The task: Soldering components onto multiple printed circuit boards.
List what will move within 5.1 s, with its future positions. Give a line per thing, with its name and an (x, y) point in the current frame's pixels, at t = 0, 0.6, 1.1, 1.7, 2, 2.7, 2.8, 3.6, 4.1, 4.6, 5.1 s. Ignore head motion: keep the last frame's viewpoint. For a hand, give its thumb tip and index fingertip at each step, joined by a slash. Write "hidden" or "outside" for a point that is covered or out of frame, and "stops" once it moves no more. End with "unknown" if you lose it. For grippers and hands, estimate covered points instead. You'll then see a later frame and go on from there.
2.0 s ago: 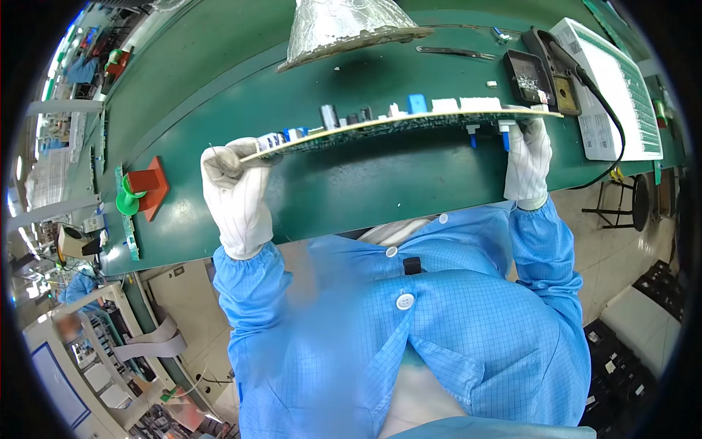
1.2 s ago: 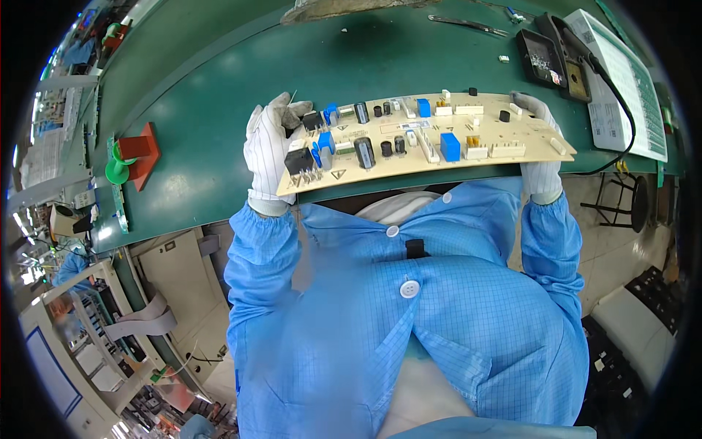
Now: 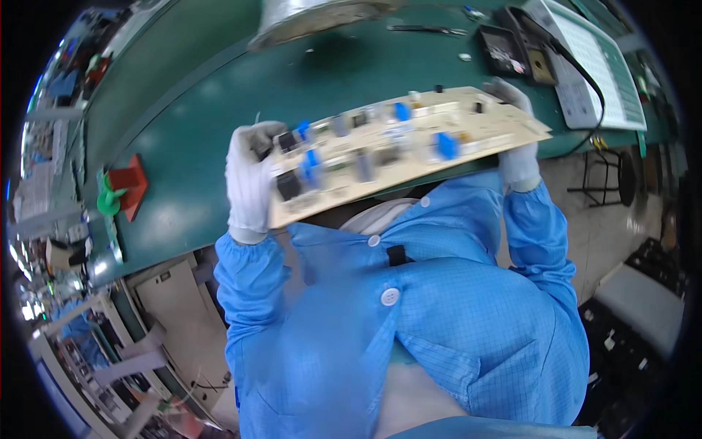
narrow green and beige circuit board: (408, 160) (429, 126) (339, 280) (78, 348) (117, 88) (160, 45) stops
narrow green and beige circuit board: (395, 119) (433, 89) (451, 163) (506, 55) outside outside stops
wide green double circuit board panel: hidden outside outside outside outside outside outside (226, 202) (348, 108) stops
rotary encoder with blue shaft: hidden hidden hidden hidden hidden hidden hidden hidden hidden outside (404, 89)
rotary encoder with blue shaft: hidden hidden hidden hidden hidden hidden hidden hidden hidden (492, 14) (387, 100)
thin solder wire: (258, 119) (270, 95) (158, 113) (100, 134) (81, 144) hidden hidden hidden (232, 71) hidden hidden
left hand: (289, 144)/(274, 131) (294, 135)/(283, 117) (402, 272)/(341, 286) (116, 176)/(106, 202) (93, 129)/(94, 140) (252, 32)/(245, 21) (253, 27)/(246, 22) (122, 222)/(126, 215) (246, 90)/(244, 91) (327, 114)/(316, 119) (417, 134)/(416, 111)
right hand: (499, 103)/(497, 81) (547, 99)/(551, 82) (481, 209)/(506, 173) (560, 78)/(574, 46) outside outside outside (543, 8)/(555, 15) (545, 21)/(548, 22) (526, 14)/(530, 10) (420, 117)/(426, 87)

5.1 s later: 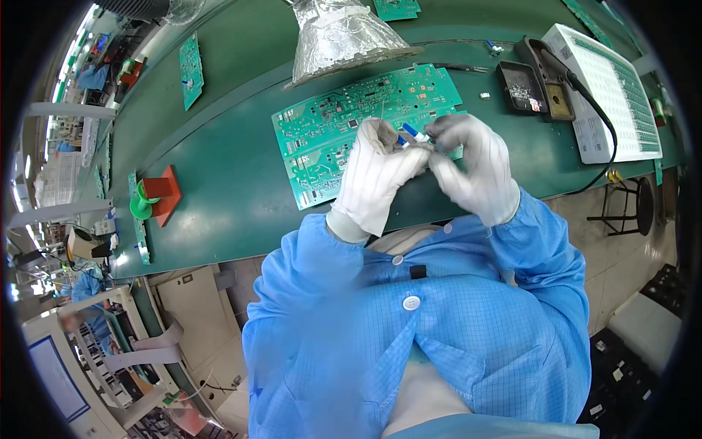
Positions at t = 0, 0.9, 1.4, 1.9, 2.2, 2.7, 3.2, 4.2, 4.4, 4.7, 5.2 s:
wide green double circuit board panel: (364, 132) (364, 132) (364, 132) (364, 132) (364, 132) (376, 141) (381, 159) (375, 171) stops
rotary encoder with blue shaft: (418, 135) (417, 96) (418, 93) (417, 87) (418, 90) (426, 123) stops
rotary encoder with blue shaft: (403, 143) (397, 137) (398, 132) (428, 144) (429, 146) (433, 146) (446, 168) (440, 181) stops
black soldering iron: (573, 80) (573, 80) (573, 80) hidden hidden hidden (605, 105) (492, 166) stops
thin solder wire: hidden hidden hidden (442, 134) (444, 140) (448, 150) (451, 161) (427, 94) (426, 97) stops
left hand: (429, 174)/(428, 155) (416, 151)/(397, 129) (400, 137)/(397, 122) (423, 150)/(436, 135) (423, 154)/(436, 137) (430, 158)/(434, 142) (444, 175)/(446, 162) (416, 82)/(401, 79) (417, 85)/(403, 81) (417, 88)/(404, 83) (425, 94)/(410, 85)
right hand: (433, 159)/(439, 132) (424, 100)/(422, 86) (420, 101)/(417, 84) (416, 100)/(419, 86) (416, 100)/(418, 87) (466, 83)/(469, 70) (599, 86)/(600, 80) (479, 167)/(487, 158) (474, 173)/(482, 156) stops

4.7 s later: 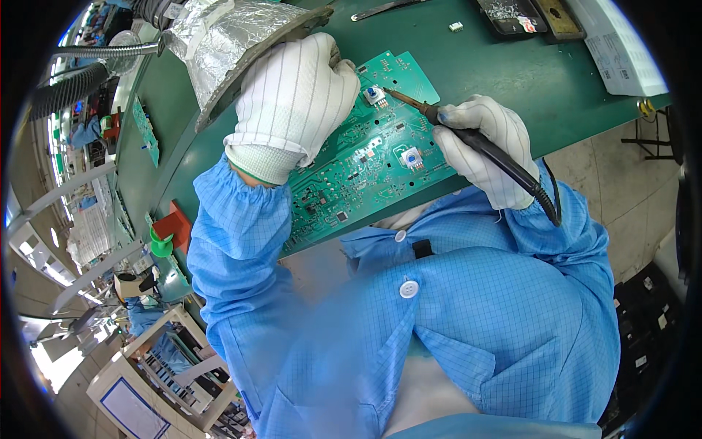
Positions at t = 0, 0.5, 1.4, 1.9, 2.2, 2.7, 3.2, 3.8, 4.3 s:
black soldering iron: (463, 130) (462, 130) (460, 131) (460, 131) (463, 129) (417, 185) (399, 180) stops
thin solder wire: (360, 69) (365, 70) (361, 71) (358, 76) (359, 74) (335, 105) (348, 108) (350, 109) (357, 104)
left hand: (341, 63)/(326, 62) (354, 65)/(336, 60) (354, 79)/(328, 85) (381, 90)/(341, 93) (378, 88)/(342, 94) (325, 111)/(315, 112) (332, 119)/(323, 117) (337, 120)/(330, 114) (342, 108)/(339, 103)
right hand: (442, 141)/(448, 118) (443, 146)/(444, 120) (441, 148)/(438, 124) (440, 143)/(439, 126) (442, 138)/(444, 121) (395, 170)/(389, 168) (382, 162)/(370, 157) stops

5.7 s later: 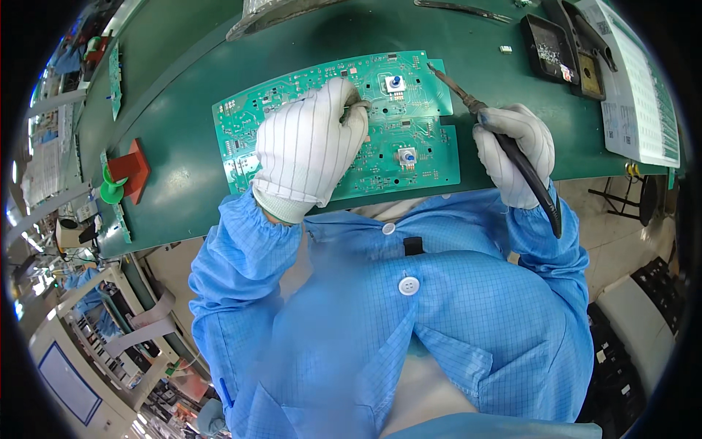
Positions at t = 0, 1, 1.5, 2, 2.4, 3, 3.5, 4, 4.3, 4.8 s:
wide green double circuit board panel: (337, 128) (351, 121) stops
black soldering iron: (496, 127) (491, 124) (487, 130) (489, 132) (485, 136) (488, 133) stops
thin solder wire: (375, 102) (378, 96) (380, 98) (377, 100) (385, 98) (384, 97) (387, 95) (389, 95) stops
left hand: (360, 107)/(344, 107) (361, 94)/(354, 91) (358, 96)/(348, 91) (353, 97)/(354, 87) (368, 100)/(362, 92) (370, 98)/(362, 92) (371, 97)/(360, 93) (372, 98)/(366, 91) (370, 98)/(366, 90) (382, 96)/(370, 90)
right hand: (479, 130)/(486, 117) (480, 142)/(482, 129) (478, 150)/(479, 136) (481, 151)/(479, 137) (477, 151)/(472, 140) (479, 150)/(474, 137) stops

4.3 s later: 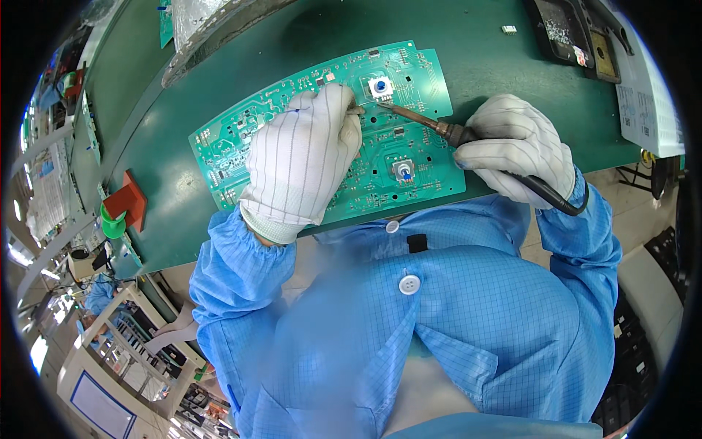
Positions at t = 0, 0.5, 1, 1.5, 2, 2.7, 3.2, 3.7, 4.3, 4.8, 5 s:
wide green double circuit board panel: (330, 135) (330, 135) (325, 91) (330, 75) stops
black soldering iron: (483, 146) (485, 144) (605, 112) (502, 62) (485, 50) (588, 117) (511, 164) (515, 162) (519, 160) (519, 157) (519, 154)
thin solder wire: (366, 106) (370, 105) (350, 50) (381, 165) (362, 163) (327, 131) (409, 62) (430, 62) (434, 64) (444, 67) (430, 58)
left hand: (344, 115)/(338, 106) (357, 111)/(342, 106) (335, 57)/(324, 55) (353, 179)/(359, 170) (335, 178)/(345, 175) (307, 137)/(311, 136) (382, 52)/(373, 39) (409, 53)/(395, 41) (423, 58)/(403, 42) (426, 62)/(408, 51) (413, 62)/(394, 56)
right hand: (472, 161)/(462, 155) (476, 157)/(466, 153) (586, 99)/(593, 80) (496, 81)/(487, 62) (481, 71)/(469, 51) (568, 109)/(581, 98) (489, 160)/(501, 151) (491, 160)/(508, 147) (496, 159)/(511, 147) (494, 157)/(512, 142) (494, 154)/(511, 141)

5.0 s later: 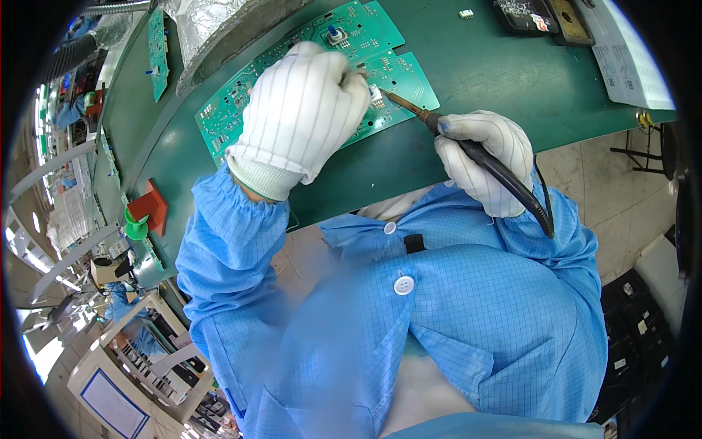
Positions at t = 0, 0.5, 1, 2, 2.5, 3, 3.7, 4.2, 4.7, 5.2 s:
wide green double circuit board panel: (318, 91) (318, 91) (318, 91) (318, 91) (318, 91) (318, 91) (318, 91) (318, 91) (296, 112) (278, 133)
black soldering iron: (463, 140) (464, 138) (478, 139) (370, 219) (370, 219) (371, 222) (372, 224) (373, 226) (433, 225) (480, 151)
thin solder wire: (366, 70) (353, 69) (351, 57) (333, 127) (334, 128) (338, 126) (333, 79) (336, 82) (327, 95) (331, 151)
left hand: (351, 77)/(335, 75) (383, 84)/(327, 83) (338, 82)/(330, 78) (316, 133)/(306, 130) (317, 136)/(309, 131) (324, 135)/(318, 127) (367, 97)/(315, 93) (377, 109)/(313, 95) (351, 130)/(306, 106) (314, 157)/(303, 160)
right hand: (442, 145)/(448, 128) (445, 141)/(448, 123) (457, 140)/(460, 126) (365, 195)/(348, 190) (366, 193)/(350, 188) (368, 196)/(351, 191) (367, 202)/(352, 193) (369, 206)/(353, 196) (416, 197)/(407, 198) (461, 150)/(460, 136)

